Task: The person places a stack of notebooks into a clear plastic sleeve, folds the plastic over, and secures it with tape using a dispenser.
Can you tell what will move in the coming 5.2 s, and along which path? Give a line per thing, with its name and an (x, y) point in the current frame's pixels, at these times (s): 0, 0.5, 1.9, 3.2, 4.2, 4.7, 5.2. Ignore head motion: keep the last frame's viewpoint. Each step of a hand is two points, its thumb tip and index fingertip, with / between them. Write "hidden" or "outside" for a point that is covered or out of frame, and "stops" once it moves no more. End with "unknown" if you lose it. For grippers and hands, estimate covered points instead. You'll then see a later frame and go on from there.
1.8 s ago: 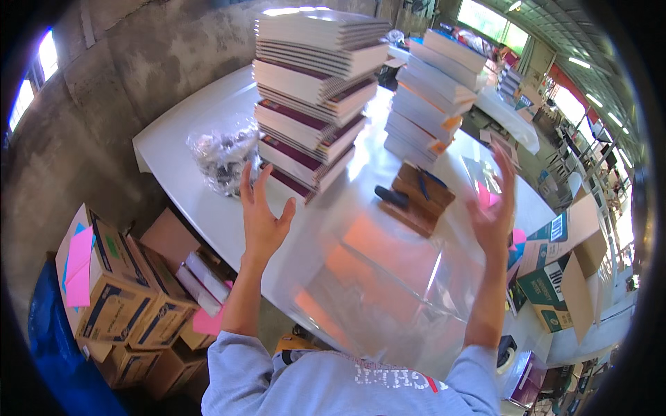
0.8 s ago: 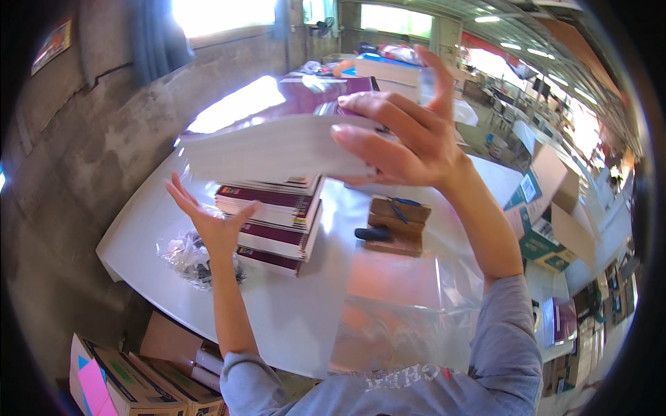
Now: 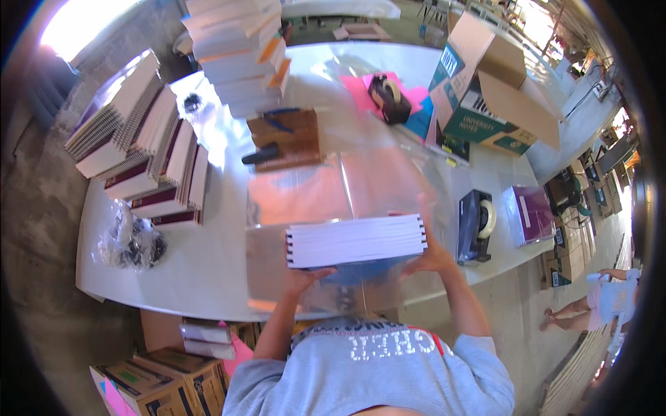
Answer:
stack of spiral notebooks with blue and purple covers: (356, 245) (351, 213) stops
clear plastic wrapping sheet: (349, 213) (349, 213) (345, 233) (345, 237) (348, 245) (366, 233) (360, 227)
left hand: (331, 270)/(308, 243) (339, 217)/(322, 215) (290, 227)/(290, 186) (307, 172)/(303, 158) (339, 240)/(341, 204) (356, 243)/(359, 210) (352, 236)/(364, 201)
right hand: (394, 273)/(409, 203) (377, 217)/(379, 202) (369, 212)/(375, 214) (360, 227)/(399, 195) (423, 255)/(449, 251) (432, 221)/(438, 212) (370, 255)/(360, 232)

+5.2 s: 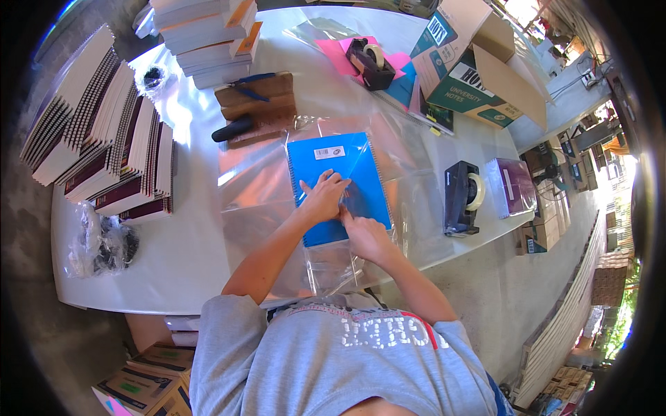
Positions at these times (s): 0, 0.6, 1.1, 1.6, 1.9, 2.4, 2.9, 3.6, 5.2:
stack of spiral notebooks with blue and purple covers: (338, 188) (345, 186) (342, 185) (340, 188) (337, 187) (340, 191) (341, 190) (342, 189) (352, 203)
clear plastic wrapping sheet: (338, 198) (348, 192) (342, 190) (341, 193) (338, 195) (342, 203) (343, 201) (343, 198) (353, 213)
left hand: (337, 212)/(350, 175) (347, 228)/(357, 183) (347, 230)/(327, 180) (357, 220)/(337, 167) (342, 197)/(317, 161) (327, 200)/(321, 170) unknown
right hand: (359, 233)/(347, 209) (362, 119)/(363, 98) (360, 187)/(350, 177) (344, 195)/(341, 187) (338, 204)/(310, 164) (381, 305)/(368, 284) (481, 226)/(474, 228) (318, 183)/(322, 141) (384, 221)/(421, 173)

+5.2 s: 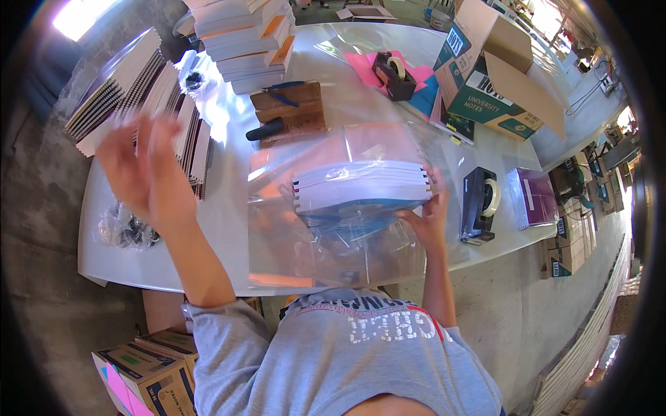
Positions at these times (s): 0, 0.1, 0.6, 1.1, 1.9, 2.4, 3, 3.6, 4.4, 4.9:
clear plastic wrapping sheet: (361, 205) (361, 203) (363, 196) (363, 192) (362, 190) (361, 188) (362, 189) (359, 190) (362, 190) (356, 191)
left hand: (193, 137)/(167, 119) (284, 224)/(263, 192) (318, 233)/(350, 204) (338, 227)/(349, 202) (340, 202)/(338, 185) (333, 175)/(326, 166) (334, 203)/(351, 184) (340, 211)/(333, 189) (338, 209)/(326, 186) (336, 212)/(326, 190)
right hand: (391, 214)/(427, 168) (396, 215)/(433, 176) (401, 215)/(400, 186) (399, 208)/(400, 192) (397, 203)/(390, 185) (393, 173)/(385, 162) (402, 197)/(389, 182) (367, 215)/(378, 195) (495, 224)/(485, 224) (491, 254)/(492, 248)

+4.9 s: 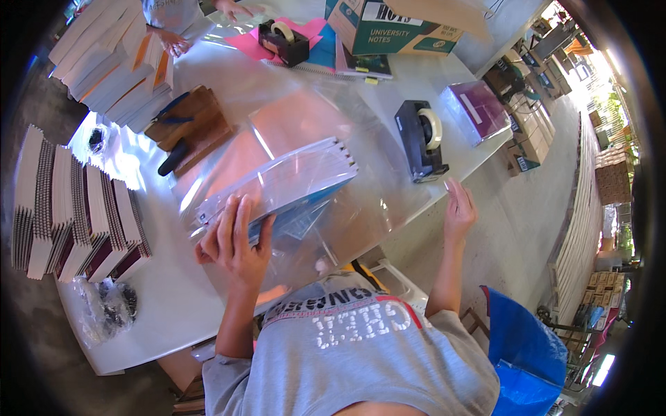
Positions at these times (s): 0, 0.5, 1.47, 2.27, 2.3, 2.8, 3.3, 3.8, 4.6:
stack of spiral notebooks with blue and purple covers: (279, 190) (283, 190) (285, 205) (318, 186) (309, 193) (285, 226) (290, 212) (301, 211) (303, 198)
clear plastic wrapping sheet: (279, 188) (283, 190) (288, 211) (321, 192) (311, 199) (288, 232) (293, 220) (305, 225) (302, 207)
left hand: (268, 217)/(246, 203) (277, 216)/(250, 206) (342, 175)/(329, 97) (284, 258)/(248, 222) (282, 255)/(250, 222) (291, 265)/(257, 268) (254, 265)/(227, 243) (279, 279)/(306, 206) (264, 281)/(295, 211)
right hand: (454, 190)/(453, 184) (286, 209)/(285, 223) (301, 295)/(300, 290) (357, 186)/(346, 163) (352, 191)/(341, 167) (378, 221)/(372, 152) (355, 218)/(343, 187) (375, 232)/(331, 214) (446, 155)/(447, 157)

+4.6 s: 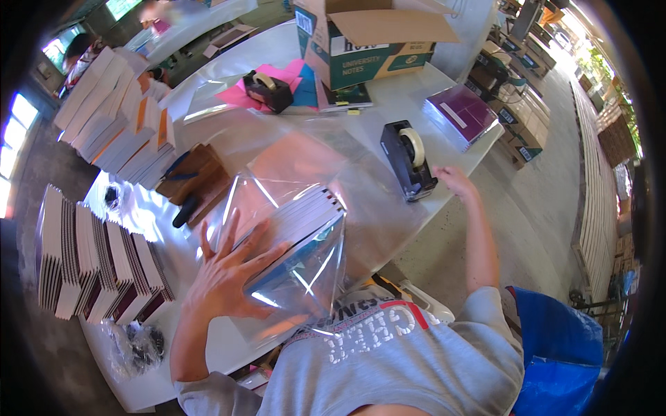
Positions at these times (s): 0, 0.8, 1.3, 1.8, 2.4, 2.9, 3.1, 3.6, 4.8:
stack of spiral notebooks with blue and purple covers: (291, 237) (290, 237) (294, 240) (280, 250) (288, 247) (293, 246) (289, 246) (285, 240) (284, 245)
clear plastic wrapping sheet: (291, 244) (293, 247) (296, 248) (277, 240) (280, 233) (284, 233) (286, 236) (285, 238) (284, 243)
left hand: (269, 312)/(286, 249) (261, 313)/(283, 247) (268, 310)/(292, 245) (250, 222)/(236, 214) (246, 232)/(210, 223) (253, 254)/(244, 227) (256, 254)/(246, 224) (267, 269)/(275, 259) (284, 263)/(256, 255)
right hand: (434, 168)/(436, 169) (320, 217)/(283, 180) (343, 244)/(302, 244) (305, 264)/(284, 161) (287, 207)/(266, 135) (289, 218)/(267, 171) (293, 226)/(282, 216) (317, 253)/(311, 236) (439, 177)/(431, 182)

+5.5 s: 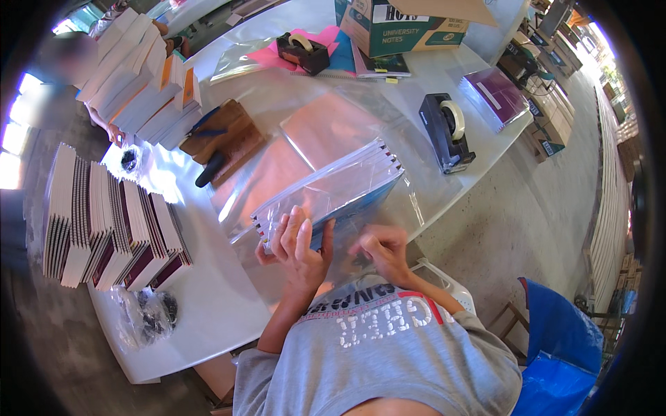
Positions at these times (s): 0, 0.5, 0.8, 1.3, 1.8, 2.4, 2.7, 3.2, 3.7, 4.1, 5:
stack of spiral notebooks with blue and purple covers: (331, 196) (335, 193) (333, 193) (397, 167) (505, 95) (496, 87) stops
clear plastic wrapping sheet: (331, 193) (335, 193) (333, 193) (397, 167) (505, 95) (496, 87) stops
stack of spiral notebooks with blue and purple covers: (59, 210) (59, 210) (59, 210) (59, 210) (59, 210) (59, 210) (59, 210) (59, 210) (59, 213) (91, 234) (346, 197)
left hand: (329, 224)/(306, 222) (326, 227)/(303, 218) (241, 243)/(206, 227) (307, 163)/(311, 143) (480, 50)/(444, 6) (332, 260)/(298, 237) (303, 295)/(259, 286) (187, 291)/(149, 288) (195, 327)/(162, 326) (95, 273)/(57, 296) (338, 227)/(310, 214)
right hand: (356, 241)/(352, 249) (340, 214)/(344, 229) (415, 183)/(403, 194) (519, 123)/(480, 93) (532, 115)/(521, 106) (517, 98)/(511, 96) (534, 84)/(546, 82) (180, 113)/(143, 111) (79, 182)/(53, 184) (106, 249)/(66, 257) (371, 206)/(369, 164)

